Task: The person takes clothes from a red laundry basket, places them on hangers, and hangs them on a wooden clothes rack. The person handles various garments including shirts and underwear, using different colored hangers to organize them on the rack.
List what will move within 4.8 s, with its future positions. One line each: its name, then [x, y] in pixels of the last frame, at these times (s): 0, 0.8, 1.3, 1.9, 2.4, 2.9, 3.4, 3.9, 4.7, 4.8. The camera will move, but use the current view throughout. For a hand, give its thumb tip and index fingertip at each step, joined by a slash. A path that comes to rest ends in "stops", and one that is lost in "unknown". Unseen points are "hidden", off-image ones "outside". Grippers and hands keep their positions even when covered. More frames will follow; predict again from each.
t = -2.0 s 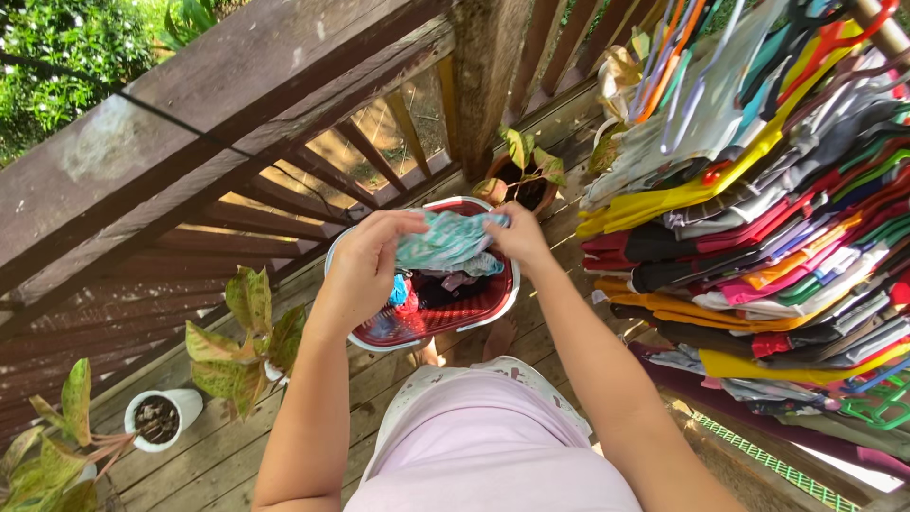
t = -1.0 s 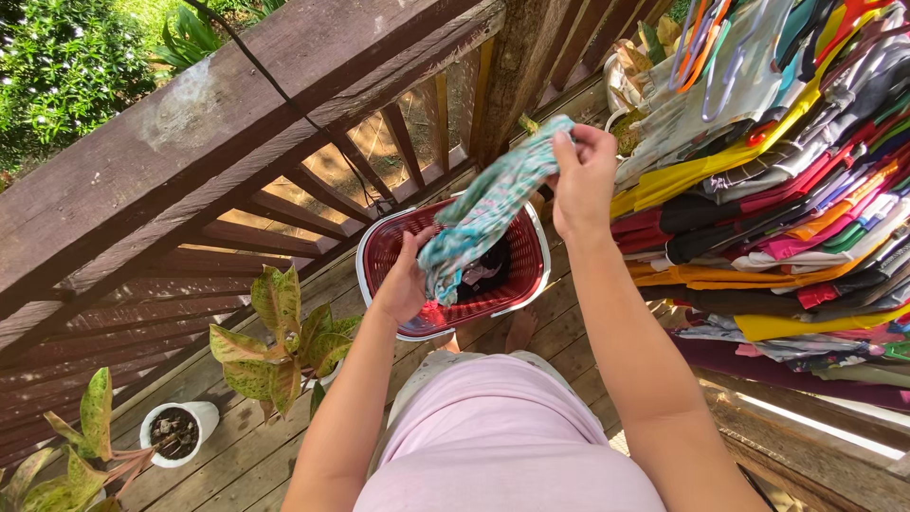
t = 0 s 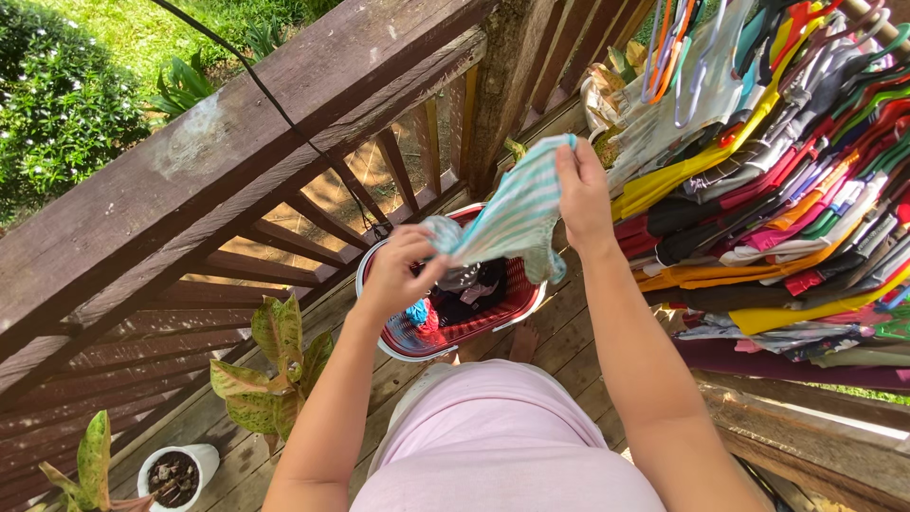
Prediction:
teal and white striped shirt: [515, 213] [506, 207] [581, 157] [611, 27] [603, 91] [573, 93] [583, 112] [513, 159] [513, 198] [522, 188]
lavender plastic hanger: hidden hidden hidden outside outside outside outside [597, 153] [603, 180] [594, 175]
left hand: [443, 263]/[442, 257] [452, 190]/[444, 193] [526, 146]/[546, 121] [598, 43]/[604, 11] [578, 97]/[578, 72] [560, 117]/[561, 87] [545, 120]/[562, 91] [479, 172]/[518, 133] [478, 195]/[508, 147] [492, 190]/[522, 141]
right hand: [563, 150]/[550, 156] [562, 193]/[562, 187] [635, 117]/[635, 124] outside outside outside outside [644, 153]/[656, 130] [629, 158]/[650, 163] [617, 157]/[638, 161]

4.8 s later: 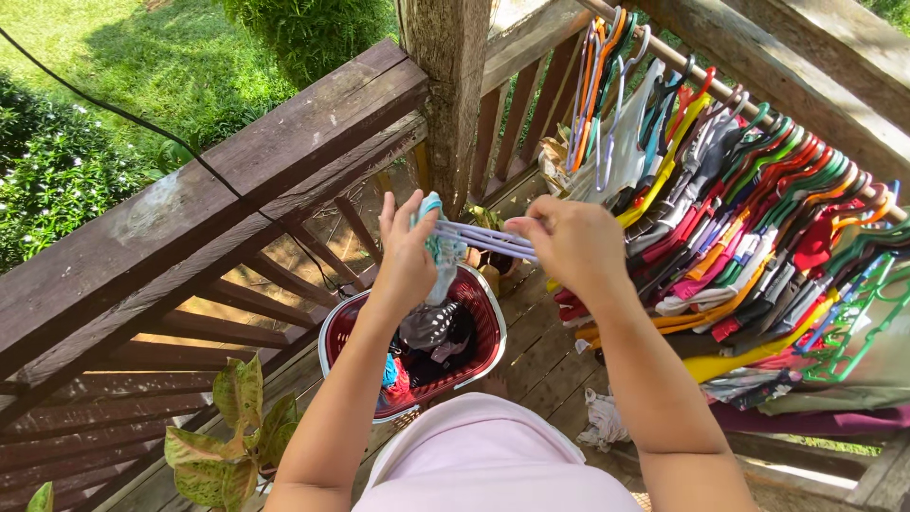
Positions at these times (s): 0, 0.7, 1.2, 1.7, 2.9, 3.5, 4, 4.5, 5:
teal and white striped shirt: [442, 249] [437, 238] [477, 254] [447, 294] [434, 251] [432, 271] [439, 281] [469, 258] [466, 241]
lavender plastic hanger: [486, 239] [457, 236] [417, 244] [476, 225] [391, 237] [384, 248] [420, 260] [456, 215] [493, 209]
left hand: [416, 251]/[439, 207] [413, 233]/[427, 188] [451, 243]/[462, 198] [442, 234]/[434, 229] [367, 251]/[371, 245] [348, 261]/[353, 255] [393, 268]/[397, 261] [335, 221]/[336, 232] [343, 217]/[345, 228]
right hand: [509, 222]/[532, 224] [477, 223]/[496, 223] [466, 227]/[484, 224] [471, 267]/[475, 266] [491, 225]/[482, 195] [519, 204]/[512, 198] [484, 250]/[490, 234] [535, 214]/[537, 210] [565, 210]/[568, 205]

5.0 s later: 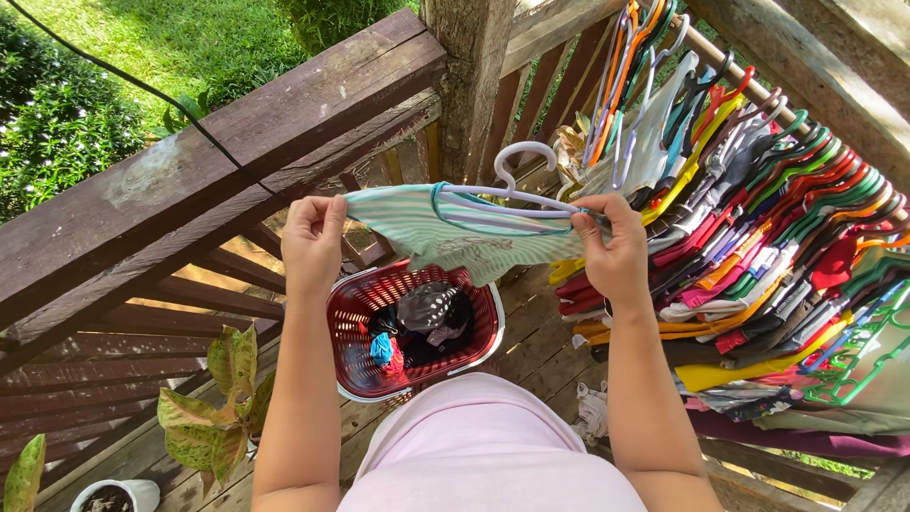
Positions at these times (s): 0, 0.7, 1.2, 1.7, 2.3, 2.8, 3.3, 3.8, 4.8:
teal and white striped shirt: [466, 236] [502, 256] [484, 214] [469, 211] [544, 239] [610, 225] [624, 255] [610, 248] [605, 176]
lavender plastic hanger: [498, 206] [511, 216] [492, 168] [468, 144] [592, 196] [670, 182] [711, 205] [686, 189] [675, 93]
left hand: [342, 200]/[343, 211] [472, 217]/[463, 216] [489, 200]/[474, 193] [461, 171]/[448, 173] [569, 219]/[551, 216] [651, 215]/[633, 211] [681, 251]/[657, 245] [665, 230]/[640, 225] [651, 118]/[643, 105]
right hand: [572, 213]/[576, 209] [574, 216]/[588, 199] [467, 294]/[473, 272] [487, 313]/[491, 300] [584, 276]/[583, 272] [638, 197]/[643, 180] [646, 194]/[646, 179] [656, 194]/[649, 174] [649, 203]/[658, 184]

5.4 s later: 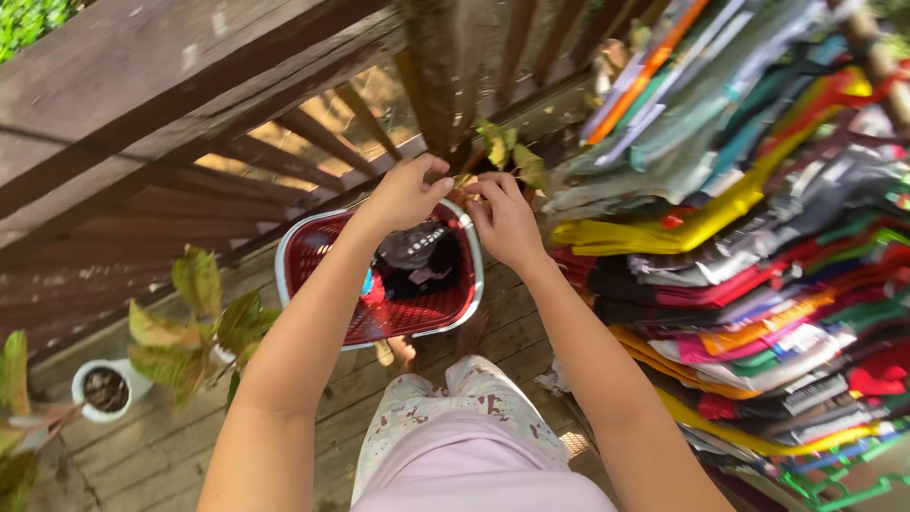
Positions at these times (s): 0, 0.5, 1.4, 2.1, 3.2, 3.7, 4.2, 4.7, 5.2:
pink-red striped garment: hidden hidden [395, 264] [356, 254] [321, 334] [294, 278] [291, 338] [357, 319] [432, 285]
black garment with red trim: hidden hidden [425, 270] [378, 266] [351, 304] [349, 306] [318, 324] [338, 357] [370, 307]
left hand: [448, 184]/[442, 168] [353, 286]/[352, 287] [410, 277]/[412, 273] [375, 284]/[374, 273] [302, 270]/[338, 255] [324, 277]/[320, 260] [293, 277]/[305, 294] [391, 320]/[369, 341] [423, 291]/[421, 292]
right hand: [469, 203]/[468, 188] [423, 271]/[426, 267] [435, 256]/[435, 254] [433, 260]/[433, 262] [370, 279]/[356, 288] [371, 286]/[364, 291] [304, 303]/[323, 304] [274, 437]/[275, 438] [343, 350]/[347, 339]

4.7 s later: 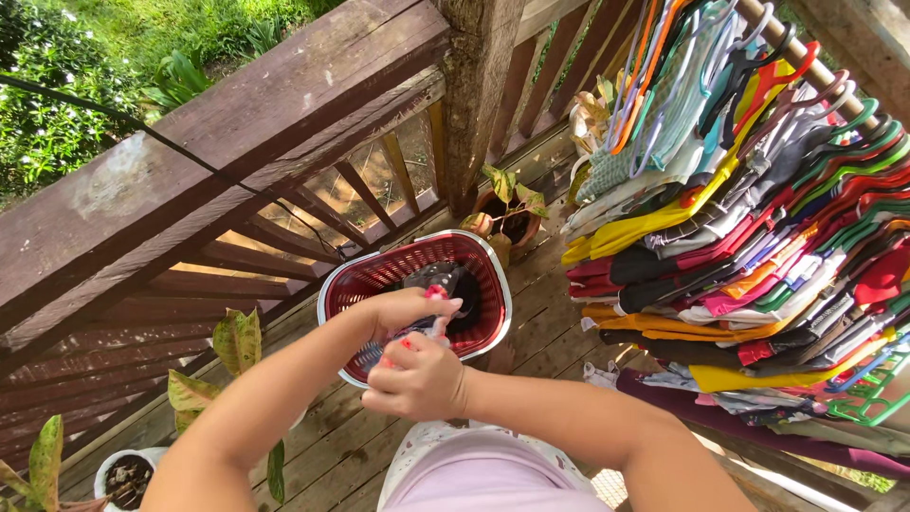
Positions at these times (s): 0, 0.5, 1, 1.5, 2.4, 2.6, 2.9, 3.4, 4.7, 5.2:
pink-red striped garment: [435, 294] [474, 283] [440, 259] [400, 277] [368, 295] [340, 283] [372, 292] [391, 242] [434, 220] [495, 222]
black garment with red trim: [422, 330] [433, 296] [441, 271] [440, 265] [457, 269] [437, 263] [427, 271] [476, 314] [512, 273] [556, 270]
left hand: [456, 300]/[439, 323] [464, 293]/[461, 296] [383, 235]/[412, 245] [337, 265]/[380, 260] [361, 234]/[357, 221] [351, 219]/[348, 207] [421, 239]/[415, 231] [319, 165]/[358, 150] [337, 189]/[339, 178] [381, 182]/[390, 194]
right hand: [384, 399]/[387, 397] [404, 352]/[405, 341] [489, 233]/[479, 234] [485, 226]/[469, 216] [521, 260]/[517, 260] [528, 277]/[533, 272] [461, 269]/[470, 246] [432, 256]/[440, 223] [540, 178]/[532, 174] [599, 180]/[556, 188]

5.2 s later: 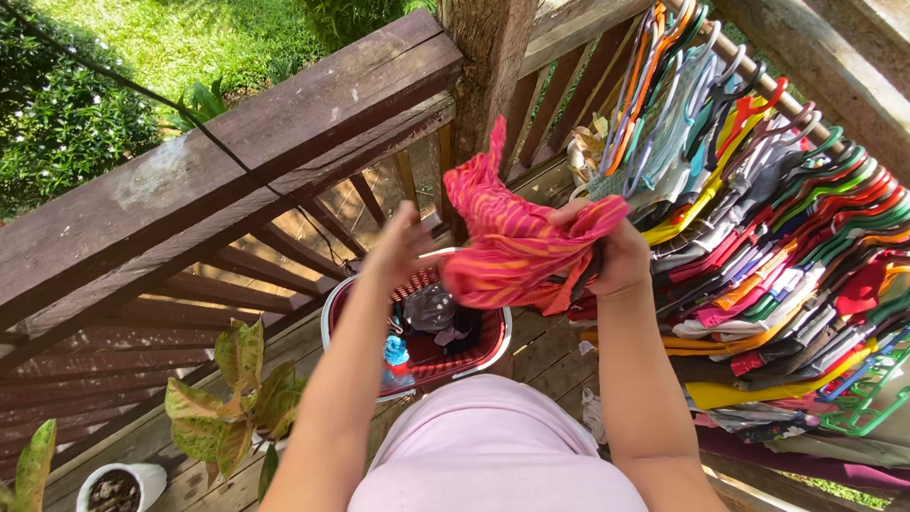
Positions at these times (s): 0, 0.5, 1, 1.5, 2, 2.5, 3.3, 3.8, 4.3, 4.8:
pink-red striped garment: [515, 242] [468, 228] [486, 268] [486, 261] [480, 290] [500, 249] [528, 220] [535, 218] [512, 216] [459, 243]
black garment with red trim: [569, 289] [556, 315] [541, 317] [531, 293] [523, 309] [550, 291] [580, 264] [600, 203] [593, 226] [557, 254]
teal green plastic hanger: [651, 97] [651, 97] [651, 97] [651, 97] [651, 97] [651, 97] [651, 97] [661, 102] [666, 91] [595, 179]
left hand: [406, 205]/[412, 217] [498, 264]/[505, 217] [479, 227]/[470, 193] [492, 247]/[487, 205] [500, 268]/[500, 233] [472, 205]/[479, 198] [508, 216]/[533, 186] [510, 218]/[529, 179] [486, 226]/[500, 187] [435, 253]/[450, 211]
right hand: [610, 208]/[571, 213] [519, 261]/[516, 238] [520, 317]/[508, 299] [520, 227]/[529, 230] [498, 269]/[508, 260] [530, 242]/[542, 248] [618, 187]/[615, 183] [630, 154]/[636, 155] [626, 153]/[626, 149] [550, 218]/[558, 215]

